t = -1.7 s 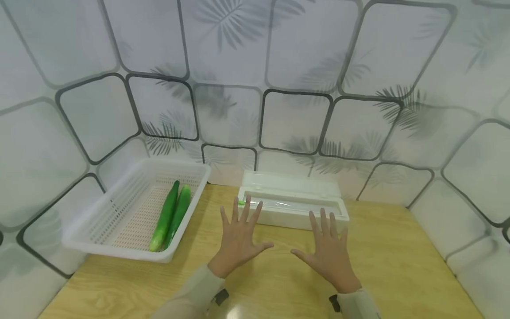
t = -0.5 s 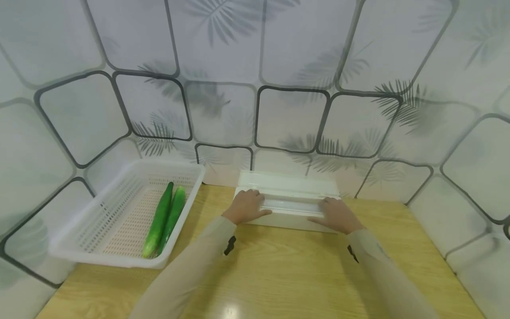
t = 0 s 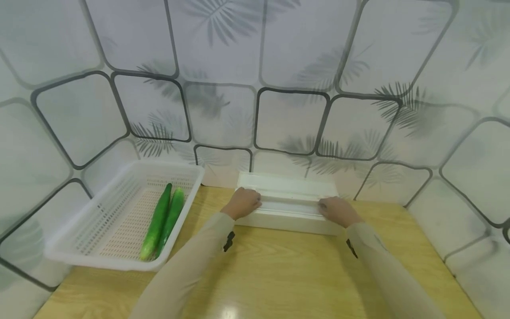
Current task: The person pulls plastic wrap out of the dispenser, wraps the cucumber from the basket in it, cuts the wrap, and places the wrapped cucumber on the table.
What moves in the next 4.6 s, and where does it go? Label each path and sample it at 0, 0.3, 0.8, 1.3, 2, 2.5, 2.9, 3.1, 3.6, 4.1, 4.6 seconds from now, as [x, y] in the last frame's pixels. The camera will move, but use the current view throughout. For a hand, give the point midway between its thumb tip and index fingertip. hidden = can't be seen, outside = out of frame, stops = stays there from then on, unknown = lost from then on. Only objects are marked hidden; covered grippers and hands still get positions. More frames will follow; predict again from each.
clear plastic wrap sheet: [288, 206] [289, 205] [296, 208] [291, 206] [290, 202] [291, 200] [292, 197] [292, 196] [293, 194] [294, 192] [297, 191]
left hand: [259, 204] [261, 200] [282, 205] [262, 201] [258, 193] [257, 188] [258, 182] [258, 180] [258, 175] [259, 170] [261, 167]
right hand: [320, 210] [320, 207] [321, 204] [322, 202] [324, 199] [326, 193] [330, 187] [331, 186] [334, 181] [340, 175] [345, 170]

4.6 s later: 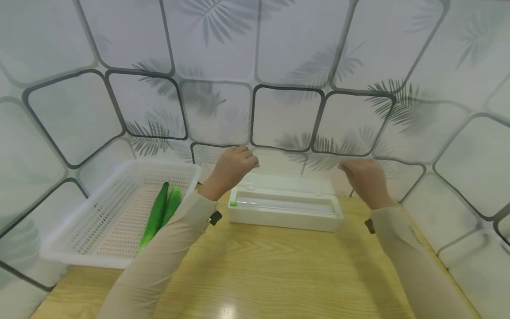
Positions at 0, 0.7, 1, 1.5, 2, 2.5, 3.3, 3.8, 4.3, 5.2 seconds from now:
clear plastic wrap sheet: [293, 186] [295, 186] [295, 185] [296, 187] [297, 219] [287, 250] [285, 250] [285, 249] [285, 250] [282, 252]
left hand: [258, 163] [258, 161] [258, 161] [257, 166] [253, 233] [242, 289] [240, 290] [251, 278] [251, 276] [173, 194]
right hand: [341, 165] [350, 160] [352, 159] [356, 161] [356, 227] [340, 292] [328, 296] [315, 283] [314, 264] [337, 196]

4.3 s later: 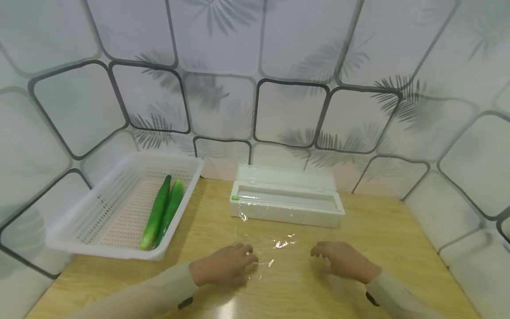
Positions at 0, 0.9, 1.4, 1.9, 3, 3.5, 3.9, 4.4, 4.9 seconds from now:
green cucumber: [172, 209] [172, 209] [171, 212] [170, 213] [188, 157] [262, 186] [282, 196] [284, 236] [287, 262]
left hand: [252, 270] [176, 187] unknown
right hand: [315, 260] [339, 193] [338, 194] [338, 194] [331, 170] [290, 188] [304, 196] [304, 235] [301, 262]

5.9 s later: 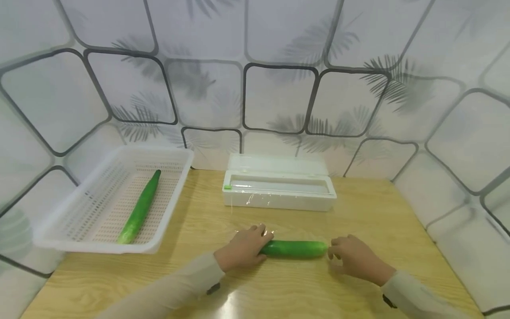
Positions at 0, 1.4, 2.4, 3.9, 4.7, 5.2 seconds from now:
clear plastic wrap sheet: [280, 231] [282, 228] [279, 221] [280, 218] [280, 216] [280, 214]
green cucumber: [280, 248] [280, 247] [278, 243] [280, 238] [282, 235] [282, 232]
left hand: [269, 247] [272, 248] [266, 237] [262, 236] [261, 231] [260, 230]
right hand: [328, 263] [319, 244] [318, 233] [301, 235] [315, 236] [316, 233]

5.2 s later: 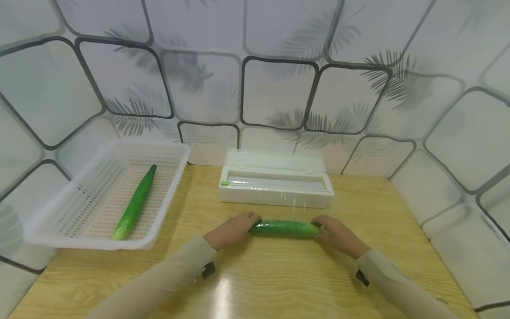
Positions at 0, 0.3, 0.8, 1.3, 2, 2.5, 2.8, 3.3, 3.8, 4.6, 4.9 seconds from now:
clear plastic wrap sheet: [277, 211] [278, 211] [278, 209] [278, 207] [278, 205] [277, 203] stops
green cucumber: [279, 229] [280, 228] [279, 225] [279, 222] [278, 218] [278, 215] [278, 213] stops
left hand: [257, 227] [257, 228] [256, 225] [257, 219] [253, 218] [253, 214] [253, 211] [254, 209] stops
right hand: [313, 230] [313, 230] [308, 228] [303, 224] [303, 220] [304, 217] [304, 216] [306, 211] stops

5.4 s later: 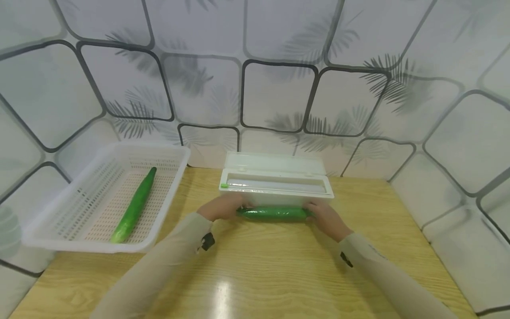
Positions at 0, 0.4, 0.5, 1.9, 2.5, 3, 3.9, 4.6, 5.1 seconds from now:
clear plastic wrap sheet: [277, 203] [276, 204] [275, 203] [274, 204] [274, 204] [255, 210] stops
green cucumber: [277, 213] [277, 215] [277, 215] [276, 215] [275, 216] [264, 217] stops
left hand: [246, 211] [244, 214] [244, 214] [242, 213] [242, 216] [223, 203] [232, 186] stops
right hand: [304, 214] [305, 217] [305, 216] [309, 219] [307, 218] [289, 207] [224, 187] [226, 187] [236, 186]

